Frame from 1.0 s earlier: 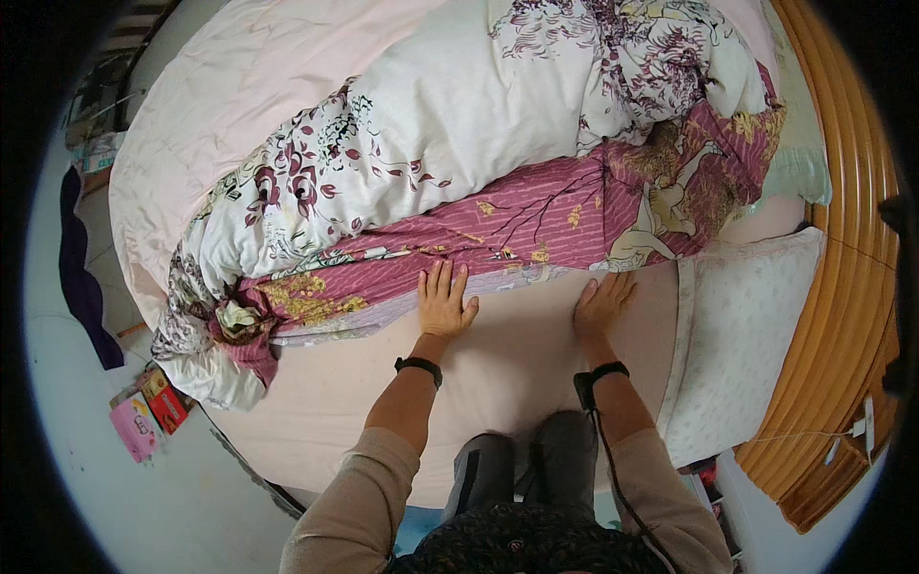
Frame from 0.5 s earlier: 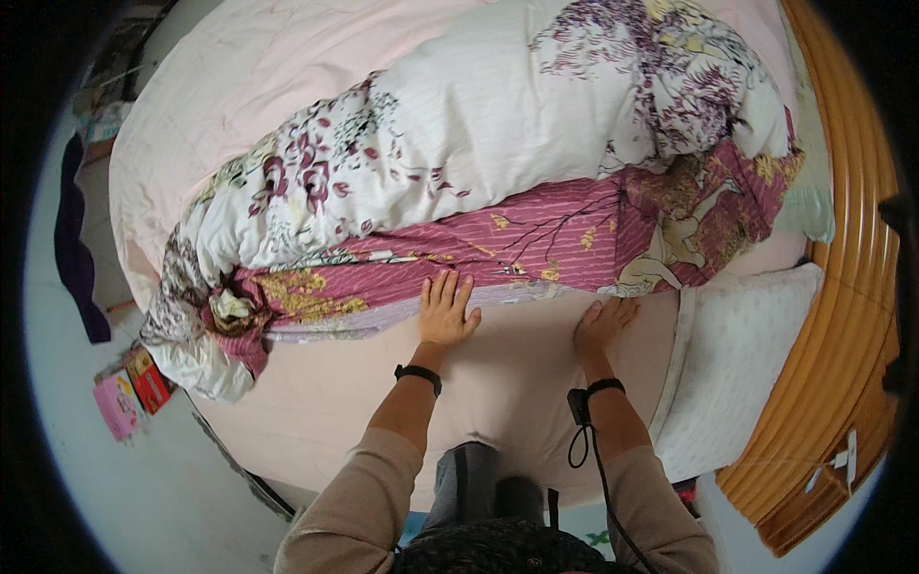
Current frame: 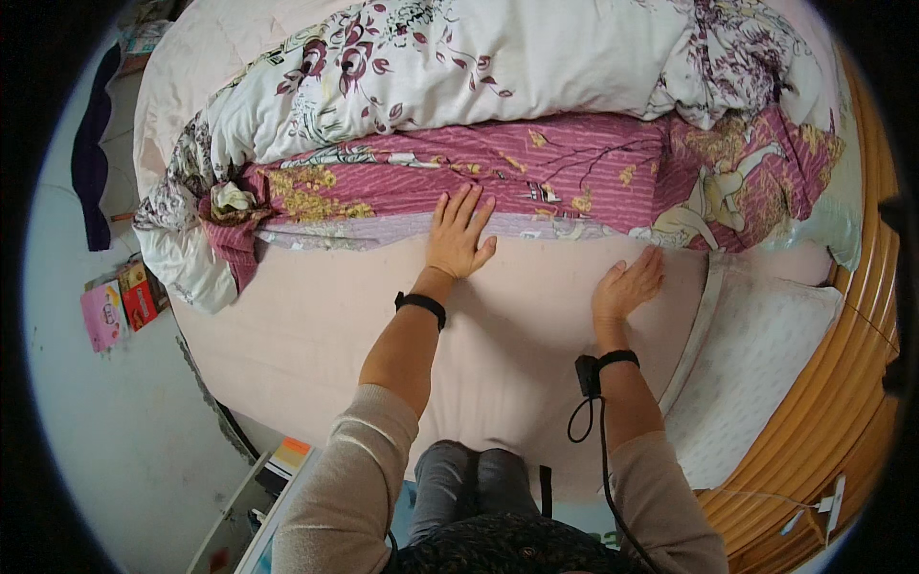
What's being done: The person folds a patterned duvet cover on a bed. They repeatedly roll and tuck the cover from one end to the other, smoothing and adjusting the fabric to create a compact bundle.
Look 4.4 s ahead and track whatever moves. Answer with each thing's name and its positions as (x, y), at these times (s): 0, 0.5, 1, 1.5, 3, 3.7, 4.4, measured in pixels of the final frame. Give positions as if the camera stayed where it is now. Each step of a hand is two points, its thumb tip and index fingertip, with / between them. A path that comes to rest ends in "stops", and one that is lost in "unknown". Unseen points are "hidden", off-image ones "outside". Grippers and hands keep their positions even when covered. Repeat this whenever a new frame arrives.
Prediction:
left hand: (493, 236)/(492, 198) (458, 373)/(442, 327) (488, 389)/(480, 349) (369, 472)/(354, 450) unknown
right hand: (623, 260)/(651, 245) (625, 250)/(651, 236) (568, 337)/(598, 315) (404, 428)/(412, 411) (191, 439)/(190, 427) (164, 389)/(167, 377) (113, 323)/(118, 309)

